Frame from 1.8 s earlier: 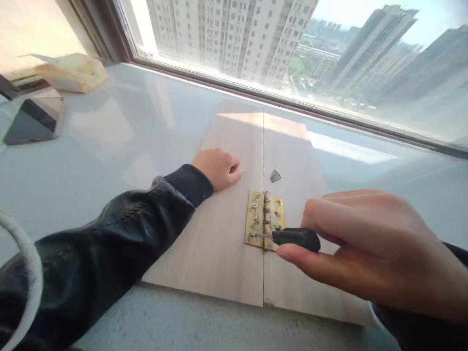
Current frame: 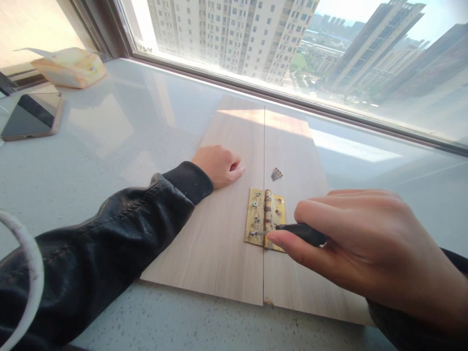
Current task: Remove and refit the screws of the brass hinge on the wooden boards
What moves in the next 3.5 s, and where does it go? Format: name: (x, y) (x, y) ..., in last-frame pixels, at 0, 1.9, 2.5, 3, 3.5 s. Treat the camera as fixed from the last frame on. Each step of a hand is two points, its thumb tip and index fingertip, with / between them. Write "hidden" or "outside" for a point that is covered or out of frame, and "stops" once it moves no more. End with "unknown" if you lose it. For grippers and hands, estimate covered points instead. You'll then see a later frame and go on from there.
right hand: (271, 231)/(320, 245) (284, 245)/(318, 249) (301, 245)/(274, 222) (287, 240)/(308, 235) (306, 249)/(255, 247)

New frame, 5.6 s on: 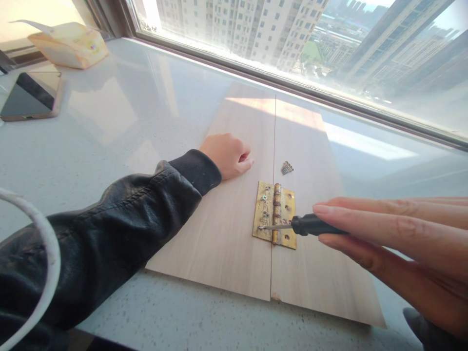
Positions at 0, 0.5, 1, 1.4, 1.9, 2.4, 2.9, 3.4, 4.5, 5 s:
black-handled screwdriver: hidden (298, 231) (293, 235) (299, 232) (302, 228) (300, 218) (299, 223) (298, 228) stops

